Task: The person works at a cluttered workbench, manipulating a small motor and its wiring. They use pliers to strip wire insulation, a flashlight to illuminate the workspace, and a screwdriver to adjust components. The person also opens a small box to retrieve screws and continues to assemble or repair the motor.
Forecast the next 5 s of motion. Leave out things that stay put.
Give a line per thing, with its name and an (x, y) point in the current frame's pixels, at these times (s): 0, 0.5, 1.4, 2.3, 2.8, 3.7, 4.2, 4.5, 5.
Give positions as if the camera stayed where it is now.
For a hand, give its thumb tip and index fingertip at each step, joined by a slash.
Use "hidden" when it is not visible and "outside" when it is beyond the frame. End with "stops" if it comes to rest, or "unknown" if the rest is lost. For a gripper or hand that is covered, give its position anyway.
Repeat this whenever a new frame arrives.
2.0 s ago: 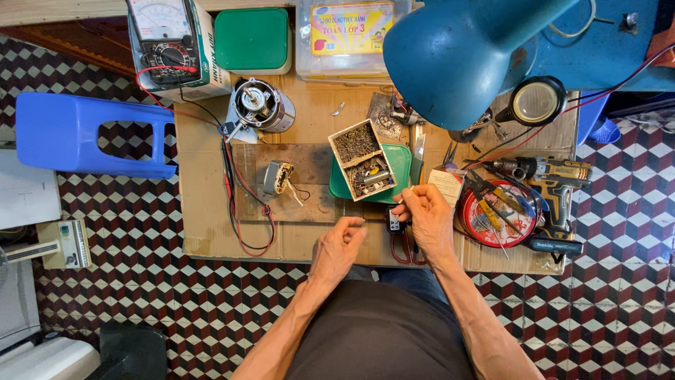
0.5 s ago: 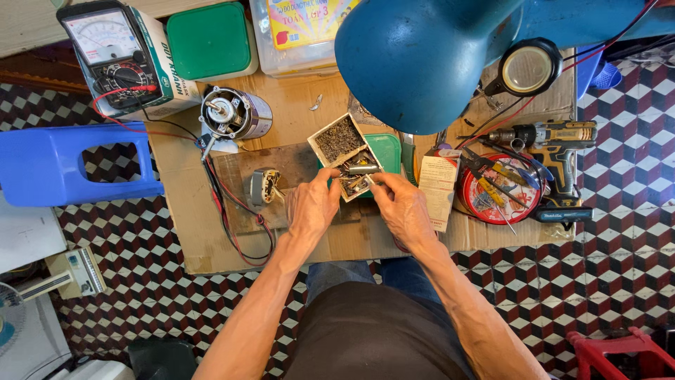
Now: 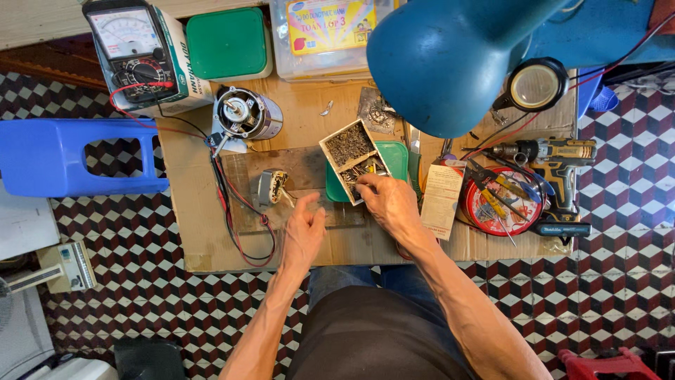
short thin wire sleeve: hidden hidden hidden hidden hidden hidden (368, 171) (380, 190) (385, 205)
left hand: (322, 211)/(317, 196) (340, 226)/(331, 206) (363, 214)/(345, 193) (364, 213)/(347, 190) (362, 194)/(368, 189) (327, 211)/(331, 209) (327, 207)/(331, 206) (343, 185)/(344, 182) (358, 193)/(355, 187)
right hand: (361, 185)/(360, 180) (369, 180)/(368, 182) (353, 180)/(349, 186) (349, 183)/(351, 193) (374, 197)/(371, 206) (366, 184)/(364, 184) (369, 171)/(370, 170) (385, 179)/(381, 176) (388, 194)/(387, 195)

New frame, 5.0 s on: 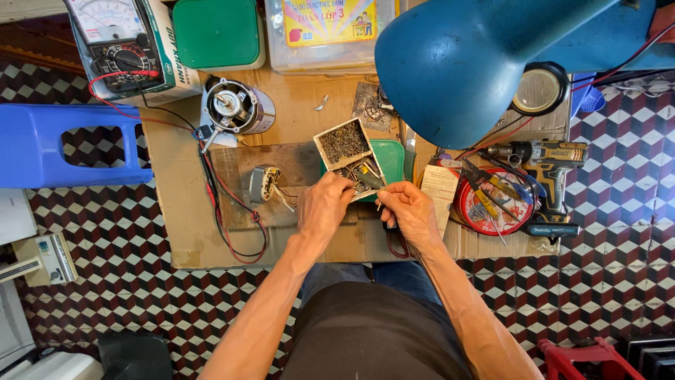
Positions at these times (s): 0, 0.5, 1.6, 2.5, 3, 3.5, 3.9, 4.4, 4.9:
short thin wire sleeve: (379, 204) (374, 204) (374, 206) (373, 206) (375, 206) (375, 203) (360, 184) stops
left hand: (351, 192)/(349, 185) (346, 182)/(343, 183) (352, 196)/(344, 187) (343, 195)/(337, 197) (345, 194)/(342, 193) (344, 193)/(340, 191) (347, 190)/(349, 182) (344, 185)/(350, 181) (341, 184)/(345, 176)
right hand: (382, 193)/(381, 193) (375, 193)/(375, 195) (374, 195)/(373, 196) (372, 194)/(372, 195) (373, 193)/(374, 194) (377, 193)/(375, 194) (364, 182)/(360, 177) (360, 179)/(360, 180) (368, 182)/(364, 176)

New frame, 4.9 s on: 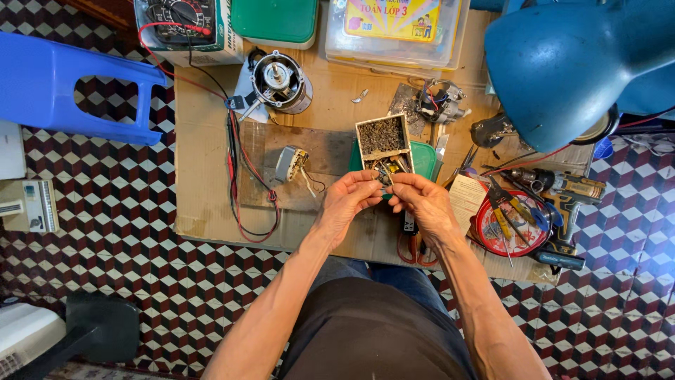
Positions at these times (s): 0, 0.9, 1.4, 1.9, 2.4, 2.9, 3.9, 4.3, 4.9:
short thin wire sleeve: (385, 184) (399, 180) (376, 214) (388, 209) (389, 207) (396, 210) (396, 202) hidden hidden
left hand: (371, 183)/(375, 176) (386, 172)/(387, 163) (375, 211)/(376, 214) (377, 211)/(387, 207) (385, 210)/(387, 206) (393, 216)/(389, 207) (291, 166)/(260, 149) (295, 164)/(279, 144) (387, 231)/(388, 224)
right hand: (397, 186)/(392, 180) (406, 181)/(405, 188) (385, 223)/(381, 230) (397, 217)/(391, 225) (400, 213)/(391, 222) (404, 210)/(394, 214) (407, 199)/(403, 203) (423, 186)/(424, 178) (487, 206)/(484, 206)

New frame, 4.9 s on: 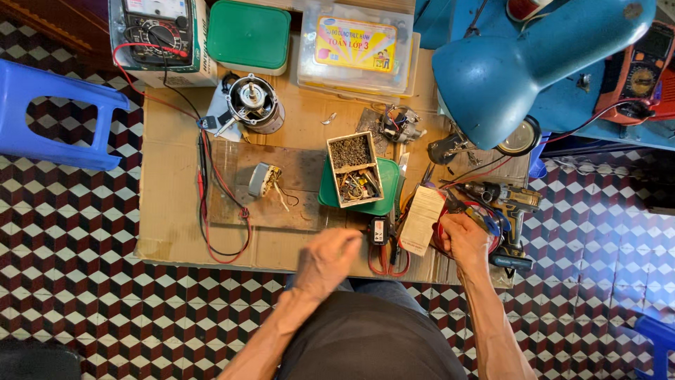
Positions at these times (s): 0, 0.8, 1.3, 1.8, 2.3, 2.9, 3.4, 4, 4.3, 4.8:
two-compartment box of screws: (355, 169) (349, 165) (277, 173) (275, 198) (326, 158) (369, 156) (341, 185) (353, 47) stops
white and red Liver Detox carton: (422, 220) (442, 233) (367, 208) (371, 182) (381, 187) (381, 187) (375, 180) (366, 181) stops
short thin wire sleeve: hidden hidden hidden hidden hidden hidden hidden (418, 220) (385, 216) (360, 203)
left hand: (356, 241)/(357, 235) (326, 169)/(325, 195) (255, 193)/(255, 197) (256, 221)/(255, 223) (297, 172)/(298, 169) (338, 159)/(336, 154) (314, 192)/(313, 183) (334, 65)/(327, 47) (268, 117)/(261, 101) (246, 209)/(249, 207)
right hand: (443, 218)/(441, 219) (437, 238)/(432, 246) (392, 210)/(398, 221) (402, 189)/(406, 179) (395, 209)/(393, 211) (407, 197)/(403, 205) (380, 188)/(381, 184) (419, 228)/(420, 219) (397, 217)/(389, 215) (370, 209)/(362, 211)

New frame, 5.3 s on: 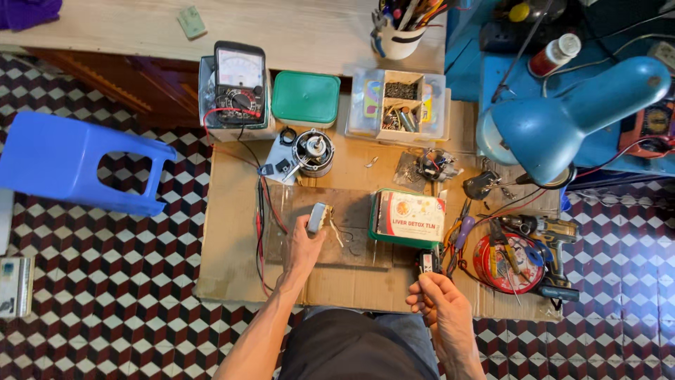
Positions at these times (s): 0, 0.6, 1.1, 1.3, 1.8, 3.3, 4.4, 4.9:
small grey motor stator with wires: (320, 218) (318, 220) (416, 215) (421, 216) (416, 210) (409, 208) stops
short thin wire sleeve: (421, 271) (427, 275) (466, 277) (474, 260) (454, 217) (433, 211) (429, 211) (426, 212)
left hand: (324, 230)/(310, 217) (322, 226)/(314, 213) (407, 222)/(409, 200) (413, 222)/(414, 204) (403, 219)/(401, 184) (422, 221)/(420, 217) stops
right hand: (427, 280)/(420, 278) (435, 282)/(427, 279) (476, 285)/(473, 277) (487, 269)/(481, 261) (470, 217)/(457, 213) (441, 208)/(433, 209) (439, 207)/(432, 208) (436, 208)/(431, 210)

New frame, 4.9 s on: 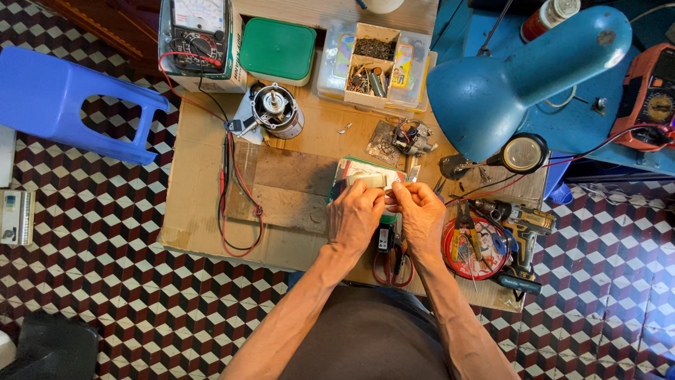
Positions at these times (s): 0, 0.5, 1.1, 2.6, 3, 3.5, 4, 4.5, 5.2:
left hand: (382, 198)/(378, 196) (382, 198)/(378, 196) (367, 212)/(359, 202) (375, 205)/(371, 197) stops
right hand: (398, 186)/(395, 188) (396, 187)/(393, 188) (394, 189)/(389, 190) (396, 197)/(391, 198) (389, 196)/(385, 198) (389, 197)/(384, 199) (394, 199)/(397, 188) (390, 202)/(394, 195) (390, 200)/(394, 193)

